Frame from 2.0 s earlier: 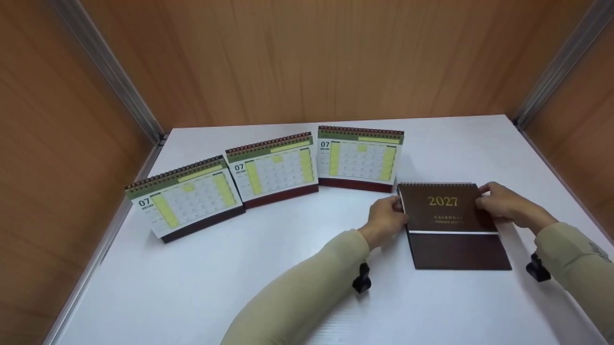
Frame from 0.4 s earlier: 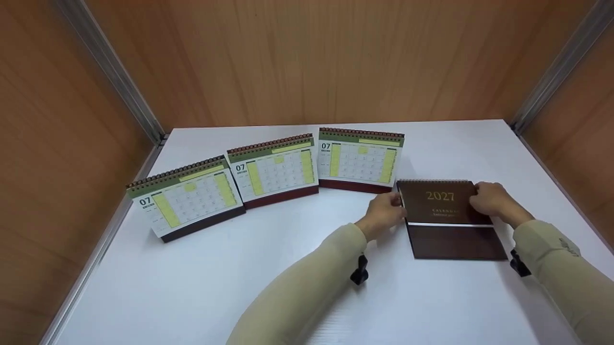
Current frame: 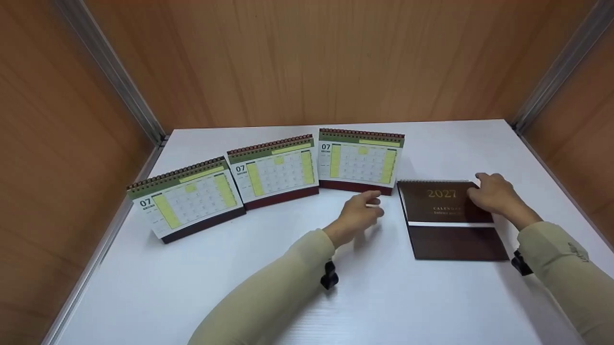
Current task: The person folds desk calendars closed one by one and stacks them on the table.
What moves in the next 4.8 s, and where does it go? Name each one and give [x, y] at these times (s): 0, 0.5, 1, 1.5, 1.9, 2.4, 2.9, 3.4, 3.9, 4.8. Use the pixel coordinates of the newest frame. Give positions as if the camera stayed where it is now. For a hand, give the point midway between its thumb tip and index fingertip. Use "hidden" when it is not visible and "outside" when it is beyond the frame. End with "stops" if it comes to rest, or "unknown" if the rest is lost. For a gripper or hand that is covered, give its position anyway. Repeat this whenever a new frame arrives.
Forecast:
left hand: [379, 203] [346, 184] [334, 171] [327, 164] unknown
right hand: [473, 181] [447, 164] [421, 148] [405, 140] [395, 136] [390, 140] [393, 140] [393, 138] [395, 134] [403, 112]

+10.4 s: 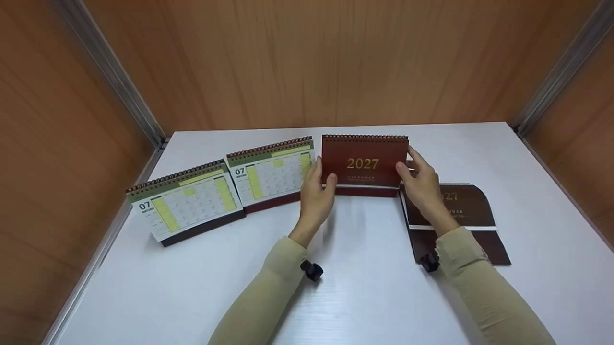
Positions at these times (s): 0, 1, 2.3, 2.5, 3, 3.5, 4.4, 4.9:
red 2027 desk calendar: [364, 166] [364, 164] [365, 171] [366, 175] [365, 185] [359, 197] [353, 212] [352, 217]
left hand: [321, 165] [317, 159] [317, 152] [317, 155] [317, 163] [311, 176] [309, 191] [310, 195]
right hand: [399, 153] [400, 151] [403, 157] [404, 159] [402, 165] [394, 175] [385, 190] [383, 194]

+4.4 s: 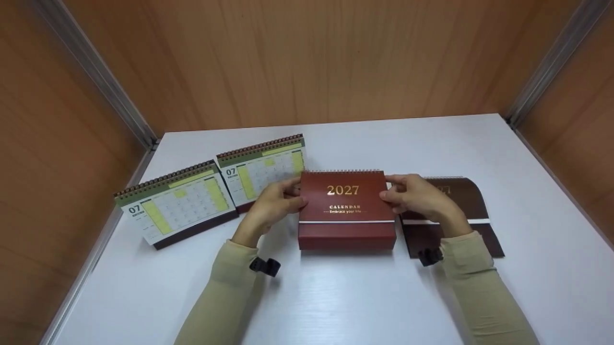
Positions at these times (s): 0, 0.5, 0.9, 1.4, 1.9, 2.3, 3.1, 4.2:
red 2027 desk calendar: [345, 209] [345, 214] [345, 218] [345, 223] [346, 227] [346, 229] stops
left hand: [302, 189] [303, 193] [303, 197] [301, 200] [303, 204] [302, 207] [303, 209] [307, 190]
right hand: [377, 186] [376, 190] [377, 193] [376, 198] [377, 202] [376, 204] [376, 205] [385, 184]

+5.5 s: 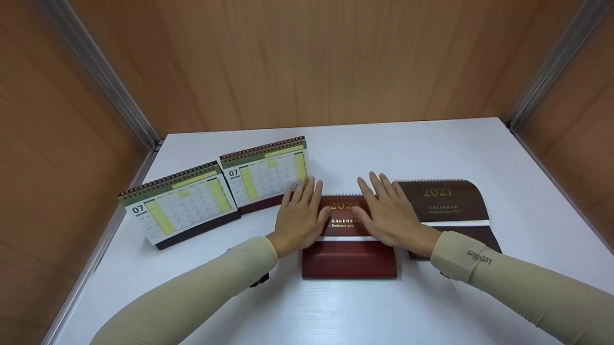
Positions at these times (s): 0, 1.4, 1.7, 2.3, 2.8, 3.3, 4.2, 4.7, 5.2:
right hand: [352, 193] [344, 210] [344, 211] [343, 215] [343, 216] [342, 216] [343, 216] [344, 218] [362, 204]

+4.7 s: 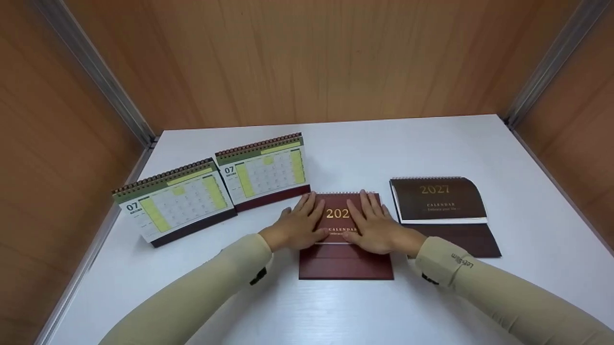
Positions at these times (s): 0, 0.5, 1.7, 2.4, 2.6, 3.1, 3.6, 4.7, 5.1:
red 2027 desk calendar: [344, 236] [344, 235] [344, 235] [345, 236] [345, 236] [344, 236] [342, 235] [344, 220] [351, 212]
left hand: [323, 214] [315, 205] [291, 210] [296, 216] [298, 218] [300, 220] [299, 221] [295, 206] [302, 197]
right hand: [341, 215] [359, 202] [384, 208] [380, 213] [378, 214] [373, 213] [372, 213] [375, 199] [383, 187]

